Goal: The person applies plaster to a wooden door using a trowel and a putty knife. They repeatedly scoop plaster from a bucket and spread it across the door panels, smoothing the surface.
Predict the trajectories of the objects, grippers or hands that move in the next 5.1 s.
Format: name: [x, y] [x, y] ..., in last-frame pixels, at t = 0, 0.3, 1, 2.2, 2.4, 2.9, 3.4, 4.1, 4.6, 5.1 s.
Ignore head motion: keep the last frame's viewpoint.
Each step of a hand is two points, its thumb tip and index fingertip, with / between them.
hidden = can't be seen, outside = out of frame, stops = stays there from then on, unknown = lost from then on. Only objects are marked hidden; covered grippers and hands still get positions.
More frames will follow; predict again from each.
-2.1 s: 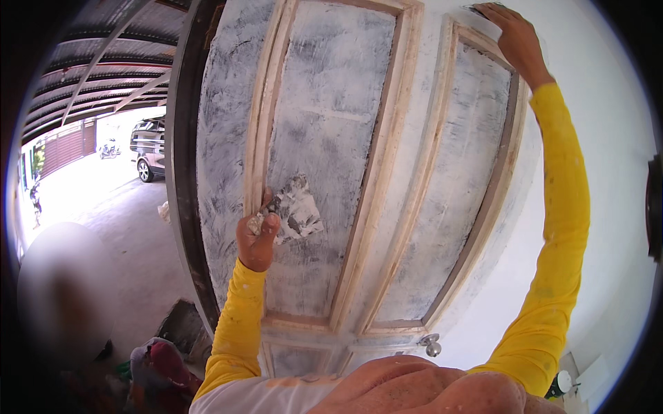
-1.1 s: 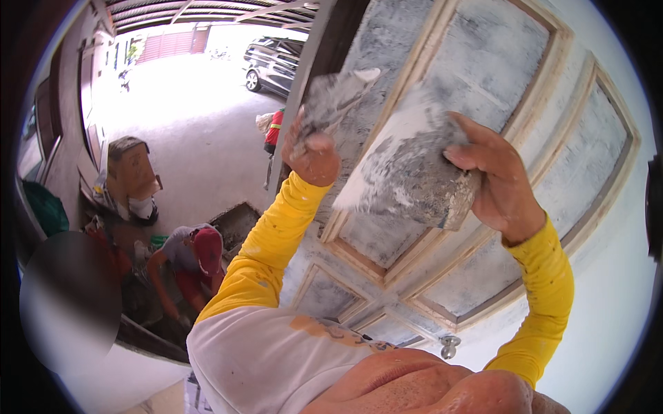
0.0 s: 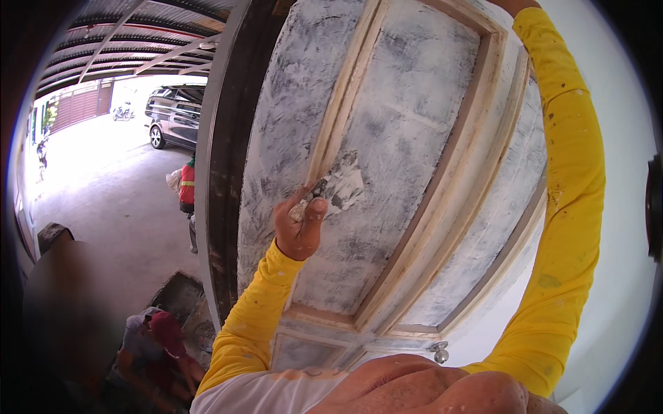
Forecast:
plaster-covered putty knife: [338, 187] [336, 187] [316, 186] [333, 187] [332, 188] [319, 188] [330, 187] [340, 190] [327, 188] [330, 186]
left hand: [320, 206]/[310, 182] [317, 203]/[308, 185] [295, 202]/[292, 202] [317, 206]/[309, 190] [313, 208]/[305, 191] [297, 203]/[291, 214] [310, 204]/[295, 188] [322, 209]/[317, 201] [308, 208]/[305, 196] [314, 205]/[300, 189]
right hand: outside outside [552, 60]/[533, 45] outside outside [548, 46]/[523, 31] outside outside [543, 46]/[520, 28] outside

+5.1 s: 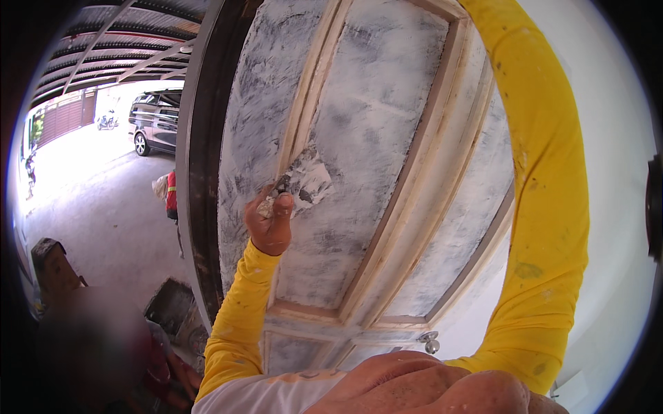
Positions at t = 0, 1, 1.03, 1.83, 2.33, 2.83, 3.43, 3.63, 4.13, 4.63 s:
plaster-covered putty knife: [304, 181] [287, 187] [287, 186] [286, 255] [376, 379] [421, 381] [350, 381] [375, 376] [411, 377] [430, 374]
flat steel scraper blade: hidden hidden hidden [454, 316] [442, 376] [440, 379] hidden hidden hidden outside
left hand: [287, 201]/[274, 186] [264, 204]/[263, 213] [265, 204]/[264, 211] [260, 256]/[263, 242] [365, 372]/[375, 368] [413, 372]/[418, 366] [343, 377]/[347, 369] [364, 366]/[370, 365] [406, 368]/[410, 365] [427, 362]/[431, 360]
right hand: outside [549, 44]/[521, 26] [557, 48]/[531, 27] [448, 332]/[462, 317] [447, 385]/[446, 370] [445, 391]/[439, 379] outside outside outside outside

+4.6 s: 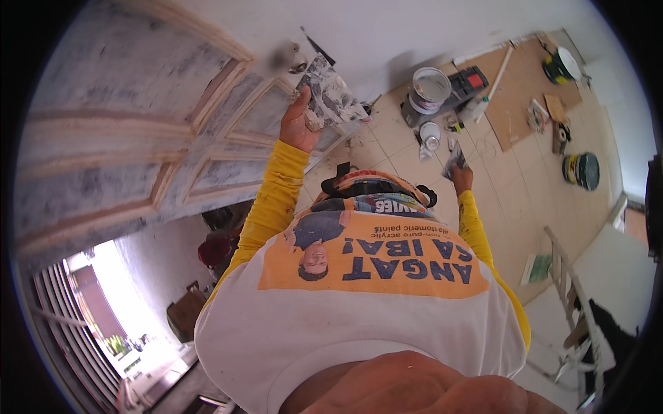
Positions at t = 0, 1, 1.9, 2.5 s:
plaster-covered putty knife: [329, 95] [422, 98] [424, 102] [416, 118]
flat steel scraper blade: [455, 161] [453, 124] [435, 97] [446, 123]
left hand: [304, 88]/[318, 77] [408, 82]/[418, 82] [422, 88]/[427, 92] [416, 99]/[408, 102]
right hand: [454, 162]/[456, 162] [457, 141]/[453, 122] [440, 94]/[432, 84] [449, 117]/[456, 118]

